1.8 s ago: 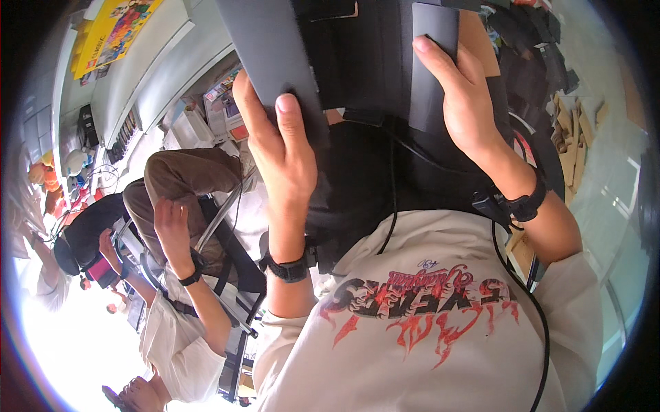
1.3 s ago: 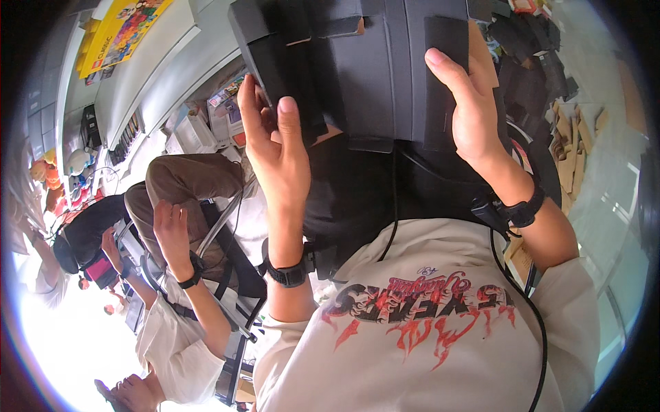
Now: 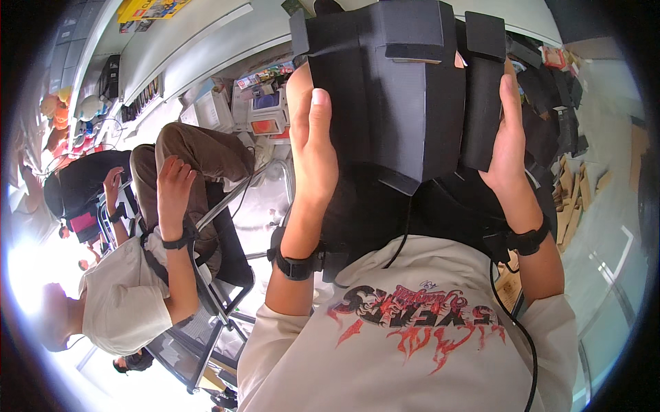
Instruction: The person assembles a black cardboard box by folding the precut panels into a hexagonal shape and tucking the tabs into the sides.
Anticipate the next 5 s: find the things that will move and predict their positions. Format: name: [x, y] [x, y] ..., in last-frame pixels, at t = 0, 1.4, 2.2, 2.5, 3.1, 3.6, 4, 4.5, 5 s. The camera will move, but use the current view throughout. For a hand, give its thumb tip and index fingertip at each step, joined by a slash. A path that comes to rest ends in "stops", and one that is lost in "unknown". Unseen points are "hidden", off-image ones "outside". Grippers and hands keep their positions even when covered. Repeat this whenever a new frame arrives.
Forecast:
black cardboard box: [397, 98] [396, 96] [399, 103] [400, 104] [413, 99] [408, 107] [395, 117] [401, 101] [389, 95]
left hand: [322, 94]/[322, 83] [379, 121]/[337, 71] [383, 120]/[338, 86] [388, 121]/[344, 73] [354, 105]/[345, 78] [401, 132]/[348, 75] [390, 120]/[353, 72] [353, 99]/[343, 66] [356, 108]/[295, 74]
right hand: [507, 81]/[478, 58] [438, 96]/[447, 92] [430, 100]/[433, 92] [424, 107]/[432, 82] [488, 77]/[462, 73] [461, 90]/[444, 86] [438, 106]/[439, 88] [446, 101]/[441, 72] [460, 94]/[439, 83]

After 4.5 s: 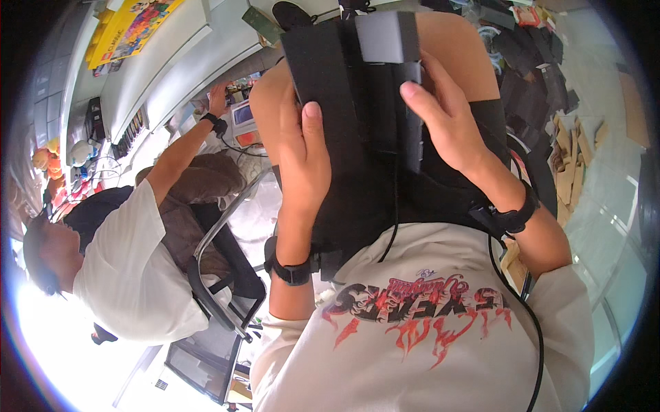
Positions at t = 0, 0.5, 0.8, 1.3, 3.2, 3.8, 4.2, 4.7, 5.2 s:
black cardboard box: [361, 95] [349, 91] [347, 86] [354, 92] [360, 108] [361, 107] [350, 86] [354, 90] [361, 91]
left hand: [312, 103]/[298, 72] [321, 110]/[257, 90] [304, 105]/[271, 82] [314, 109]/[303, 82] [335, 115]/[314, 98] [342, 115]/[313, 92] [294, 105]/[290, 87] [284, 103]/[270, 96] [295, 109]/[292, 82]
right hand: [406, 85]/[399, 55] [420, 74]/[399, 67] [408, 76]/[404, 60] [405, 78]/[410, 61] [392, 91]/[401, 70] [392, 92]/[401, 68] [422, 71]/[420, 59] [453, 57]/[444, 46] [428, 77]/[421, 60]

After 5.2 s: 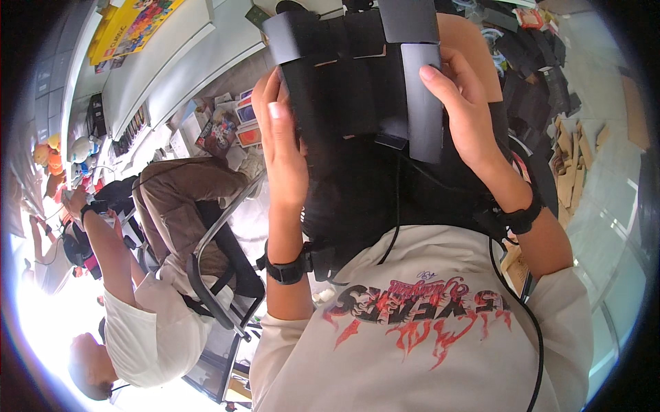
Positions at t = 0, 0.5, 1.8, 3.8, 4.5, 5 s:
black cardboard box: [356, 84] [365, 95] [360, 91] [374, 76] [361, 93] [361, 104]
left hand: [289, 102]/[289, 76] [335, 104]/[310, 75] [287, 108]/[278, 89] [279, 111]/[263, 89] [303, 127]/[286, 105] [280, 137]/[273, 118]
right hand: [424, 70]/[417, 54] [411, 80]/[401, 61] [449, 50]/[427, 41] [442, 66]/[442, 46] [420, 93]/[430, 69] [412, 104]/[430, 88]

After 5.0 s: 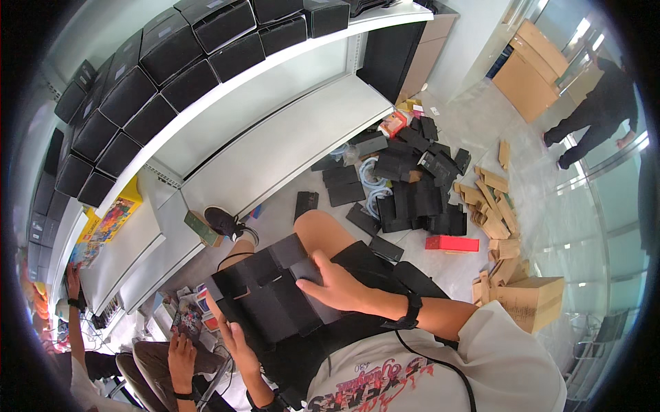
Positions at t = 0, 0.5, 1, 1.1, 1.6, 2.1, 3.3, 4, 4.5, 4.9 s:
black cardboard box: [273, 291] [269, 298] [275, 310] [278, 311] [274, 306] [272, 310] [276, 309] [257, 287] [257, 283] [264, 283]
left hand: [233, 324]/[225, 312] [232, 326]/[226, 314] [259, 327]/[228, 309] [263, 324]/[230, 305] [270, 327]/[241, 301] [280, 324]/[244, 299] [294, 326]/[248, 296] [248, 318]/[219, 308] [213, 332]/[202, 320] [180, 345]/[189, 329]
right hand: [299, 283]/[309, 265] [301, 282]/[299, 263] [299, 303]/[298, 277] [298, 311]/[294, 284] [297, 323]/[289, 281] [299, 333]/[288, 289] [297, 320]/[291, 278] [291, 282]/[283, 267] [304, 253]/[301, 226] [310, 245]/[313, 216]

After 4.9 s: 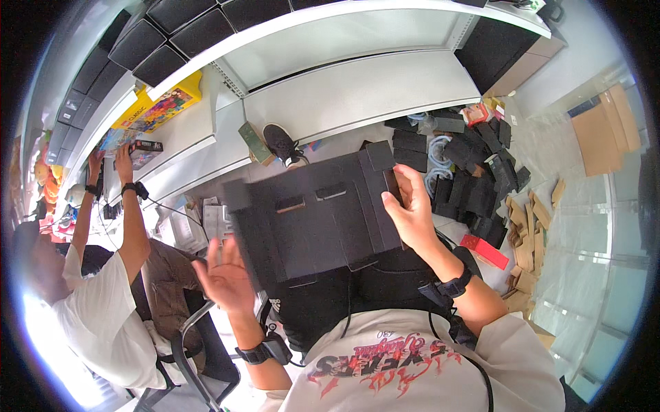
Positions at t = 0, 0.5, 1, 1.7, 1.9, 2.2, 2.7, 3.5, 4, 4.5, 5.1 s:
black cardboard box: [318, 218] [325, 226] [311, 231] [319, 241] [315, 243] [307, 254] [330, 251] [328, 251] [310, 254] [305, 256] [297, 258]
left hand: [197, 261]/[214, 246] [245, 245]/[251, 237] [236, 254]/[252, 231] [287, 253]/[279, 238] [287, 252]/[276, 236] [298, 256]/[271, 224] [321, 265]/[303, 227] [334, 272]/[308, 232] [318, 270]/[287, 231] [303, 270]/[283, 232] [290, 266]/[275, 237]
right hand: [382, 196]/[395, 168] [382, 201]/[387, 171] [377, 212]/[381, 179] [357, 235]/[356, 205] [354, 242]/[352, 211] [351, 252]/[333, 227] [333, 270]/[338, 225] [338, 267]/[335, 228] [358, 235]/[353, 208] [432, 220]/[425, 214] [457, 275]/[457, 284]

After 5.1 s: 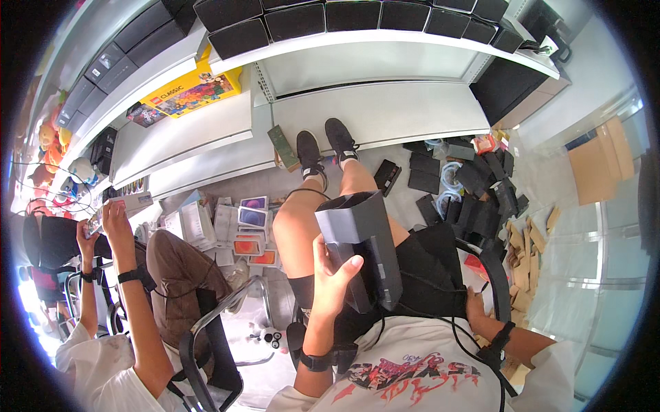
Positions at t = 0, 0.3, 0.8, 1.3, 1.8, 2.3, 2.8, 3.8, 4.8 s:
black cardboard box: [361, 251] [363, 252] [368, 253] [368, 252] [365, 251] [366, 250] [367, 249] [364, 247] [380, 231]
left hand: [359, 258]/[336, 231] [358, 258]/[338, 231] [364, 257]/[341, 229] [362, 256]/[339, 231] [360, 255]/[335, 229] [363, 255]/[339, 228] [361, 253]/[336, 229] [359, 249]/[335, 223] [368, 232]/[349, 213]
right hand: [471, 285]/[468, 295] [456, 285]/[451, 279] [447, 266]/[438, 270] [447, 270]/[440, 272] [446, 270]/[443, 271] [447, 269]/[443, 269] [448, 269]/[444, 269] [468, 294]/[467, 288] [421, 210]/[403, 195]

